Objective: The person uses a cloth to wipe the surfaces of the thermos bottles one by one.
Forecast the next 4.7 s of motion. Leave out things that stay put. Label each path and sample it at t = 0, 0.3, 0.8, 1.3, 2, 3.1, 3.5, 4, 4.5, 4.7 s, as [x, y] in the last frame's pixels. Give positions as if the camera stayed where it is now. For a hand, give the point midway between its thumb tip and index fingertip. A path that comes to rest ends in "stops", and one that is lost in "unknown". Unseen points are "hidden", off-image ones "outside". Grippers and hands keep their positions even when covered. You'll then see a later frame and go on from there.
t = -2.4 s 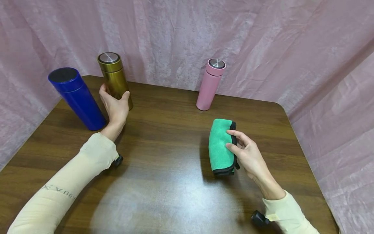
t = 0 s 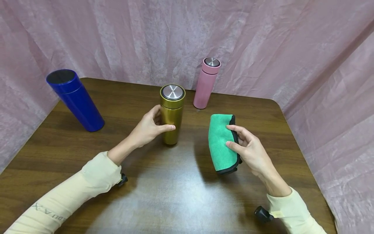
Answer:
gold thermos bottle: [172, 117] [179, 122] [188, 131] [186, 133] stops
green cloth with black trim: [223, 144] [223, 144] [230, 144] [232, 147] [214, 131] [210, 121] [217, 124] [219, 131] [210, 121] [212, 119]
left hand: [171, 117] [179, 124] [186, 132] [185, 134] stops
right hand: [224, 135] [224, 135] [230, 135] [232, 136] [211, 116] [204, 107] [208, 110] [210, 117] [203, 108] [205, 105]

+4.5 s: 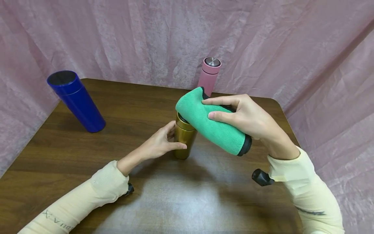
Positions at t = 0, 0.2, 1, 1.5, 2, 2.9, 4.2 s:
green cloth with black trim: [212, 122] [214, 120] [225, 129] [214, 124] [211, 117] [223, 104] [207, 142]
right hand: [205, 109] [206, 106] [213, 116] [203, 113] [200, 105] [216, 91] [199, 129]

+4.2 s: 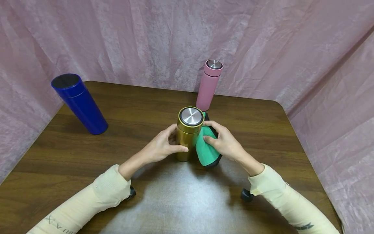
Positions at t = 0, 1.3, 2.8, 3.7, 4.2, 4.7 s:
gold thermos bottle: [188, 135] [188, 136] [188, 136] [186, 129] [185, 125] [184, 123]
green cloth with black trim: [208, 144] [217, 126] [202, 158] [220, 122] [206, 119] [200, 131]
left hand: [186, 138] [186, 139] [185, 137] [185, 125] [185, 119] [183, 117]
right hand: [200, 131] [212, 115] [196, 144] [218, 117] [203, 116] [196, 129]

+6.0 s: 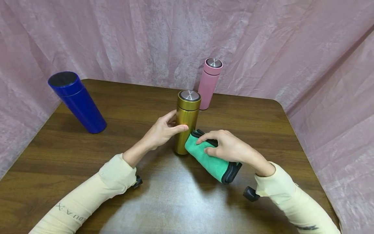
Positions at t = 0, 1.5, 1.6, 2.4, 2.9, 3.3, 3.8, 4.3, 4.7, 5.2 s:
gold thermos bottle: [186, 124] [184, 124] [183, 123] [181, 120] [181, 121] [181, 121] [165, 105] [154, 101] [156, 106] [154, 107]
green cloth with black trim: [212, 157] [203, 122] [202, 124] [198, 148] [200, 163] [204, 168] [209, 158] [200, 150] [195, 147] [198, 138]
left hand: [185, 118] [184, 118] [183, 118] [181, 115] [181, 114] [180, 113] [162, 101] [149, 97] [149, 101] [147, 100]
right hand: [199, 147] [200, 117] [198, 119] [192, 145] [193, 158] [195, 161] [203, 148] [202, 144] [196, 140] [199, 130]

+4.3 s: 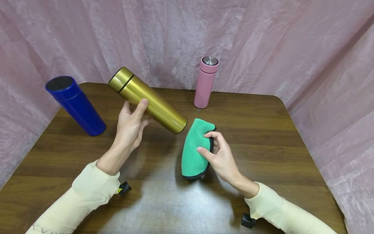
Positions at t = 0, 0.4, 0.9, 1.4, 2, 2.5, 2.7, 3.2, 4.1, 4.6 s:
green cloth with black trim: [197, 150] [192, 146] [195, 137] [187, 146] [185, 155] [190, 147] [194, 141] [198, 131] [184, 150] [188, 151]
right hand: [199, 143] [193, 139] [196, 129] [188, 136] [186, 144] [193, 138] [196, 132] [199, 123] [185, 140] [189, 141]

